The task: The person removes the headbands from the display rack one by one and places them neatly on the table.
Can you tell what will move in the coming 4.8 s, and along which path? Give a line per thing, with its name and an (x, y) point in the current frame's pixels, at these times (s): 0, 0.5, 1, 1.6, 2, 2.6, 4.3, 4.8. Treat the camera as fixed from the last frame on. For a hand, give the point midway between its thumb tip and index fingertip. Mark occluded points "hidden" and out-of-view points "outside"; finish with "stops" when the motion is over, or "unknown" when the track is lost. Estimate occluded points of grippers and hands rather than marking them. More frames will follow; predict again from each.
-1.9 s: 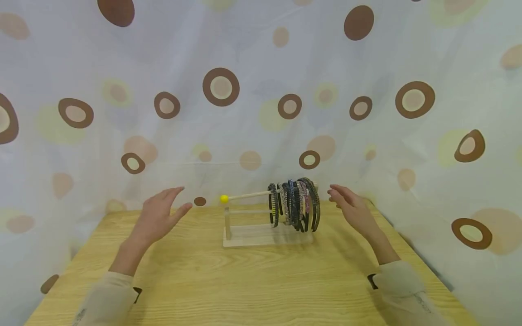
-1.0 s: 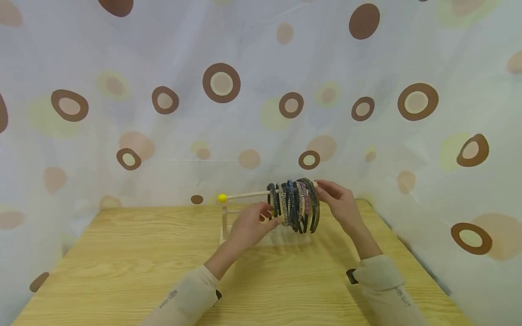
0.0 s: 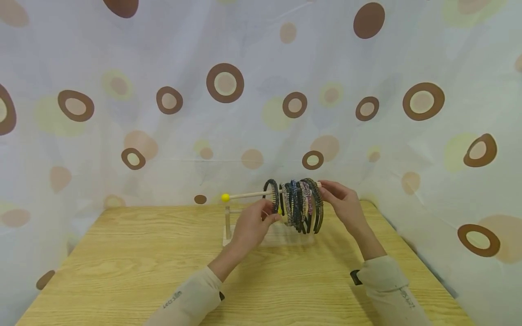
black toothed headband: (272, 197) (271, 185) (265, 174) (248, 167) (223, 171) (170, 181) (121, 216) (119, 219)
left hand: (284, 210) (276, 200) (267, 191) (245, 179) (218, 179) (163, 183) (115, 213) (111, 209)

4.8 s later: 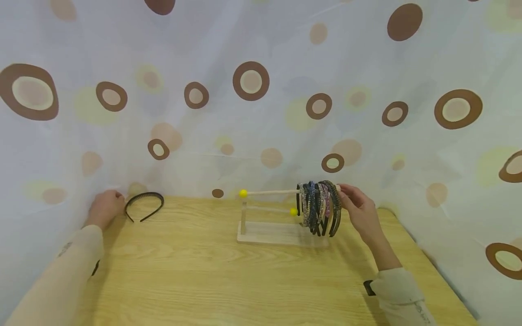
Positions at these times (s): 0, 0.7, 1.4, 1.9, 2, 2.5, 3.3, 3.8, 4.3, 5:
black toothed headband with silver trim: (302, 205) (302, 205) (302, 205) (303, 204) (303, 204) (303, 201) (296, 184) (290, 174) (285, 169) (284, 171)
left hand: (136, 196) (222, 188) (303, 210) (311, 215) (311, 215) (308, 210) (298, 194) (288, 186) (277, 177) (275, 178)

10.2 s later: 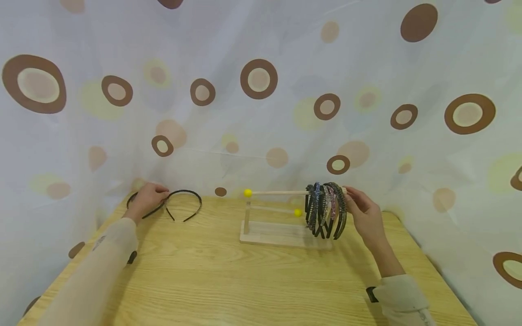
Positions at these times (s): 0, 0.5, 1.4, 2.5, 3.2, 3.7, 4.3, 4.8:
black toothed headband with dark ornament: (310, 206) (310, 206) (310, 206) (312, 206) (310, 203) (309, 198) (309, 190) (304, 184)
left hand: (179, 191) (189, 188) (287, 211) (322, 206) (318, 204) (318, 200) (312, 192) (305, 183)

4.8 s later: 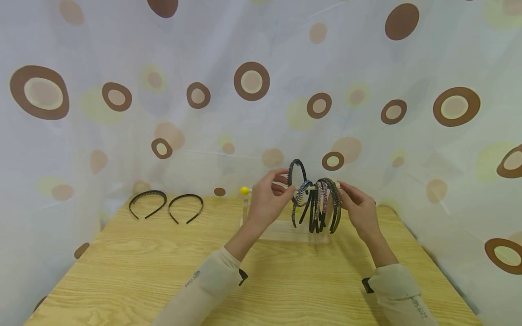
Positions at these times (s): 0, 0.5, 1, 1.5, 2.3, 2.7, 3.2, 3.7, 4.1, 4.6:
black toothed headband with dark ornament: (298, 180) (294, 177) (290, 172) (285, 168) (269, 157) (237, 158) (196, 190) (167, 217) (151, 228) (130, 237)
black toothed headband with blue rhinestones: (302, 204) (301, 204) (297, 204) (291, 204) (268, 208) (276, 230) stops
left hand: (298, 179) (295, 175) (293, 172) (288, 168) (266, 157) (231, 159) (187, 188) (157, 207) (146, 212) (132, 216)

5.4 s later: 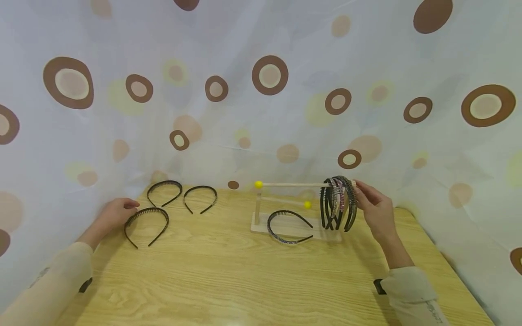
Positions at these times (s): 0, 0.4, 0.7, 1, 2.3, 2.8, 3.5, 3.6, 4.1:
left hand: (149, 205) (162, 190) (194, 191) (230, 209) (286, 238) (285, 241) (289, 224) (287, 224) (275, 227)

